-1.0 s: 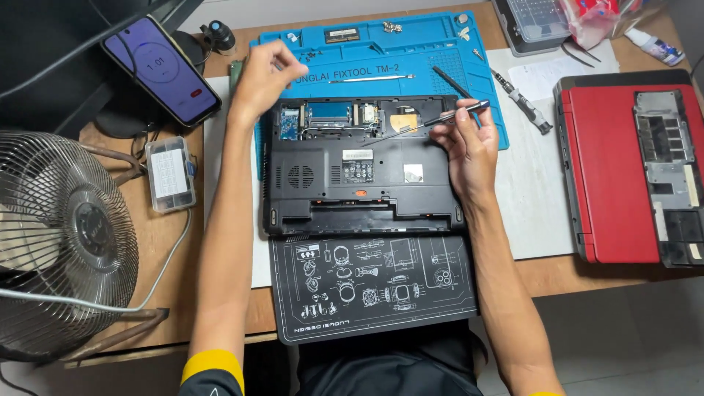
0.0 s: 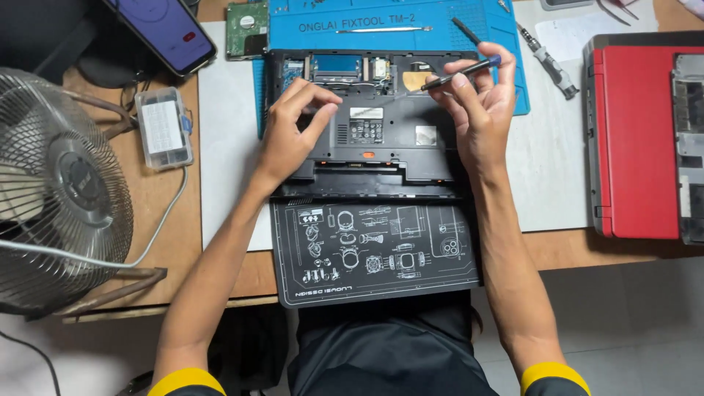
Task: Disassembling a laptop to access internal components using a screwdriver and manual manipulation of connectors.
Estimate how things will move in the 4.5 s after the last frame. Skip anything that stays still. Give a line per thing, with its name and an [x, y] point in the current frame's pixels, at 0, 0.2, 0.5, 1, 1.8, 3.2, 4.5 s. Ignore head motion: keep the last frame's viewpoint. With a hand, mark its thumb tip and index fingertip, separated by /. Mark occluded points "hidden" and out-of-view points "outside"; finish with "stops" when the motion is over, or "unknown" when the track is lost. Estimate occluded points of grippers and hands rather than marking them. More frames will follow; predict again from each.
black precision screwdriver: [445, 79] [390, 112] [367, 165] [302, 185] [270, 186] hidden [275, 169]
left hand: [332, 106]/[339, 105] [296, 123]/[305, 121] [299, 135]/[308, 134] [292, 132]/[305, 132] [289, 132]/[302, 132] [301, 155]/[301, 146] [266, 189]/[278, 195]
right hand: [456, 76]/[482, 52] [400, 105]/[441, 74] [380, 165]/[406, 158] [301, 197]/[314, 181] [275, 195]/[277, 180] [235, 198]/[235, 182] [241, 195]/[249, 189]

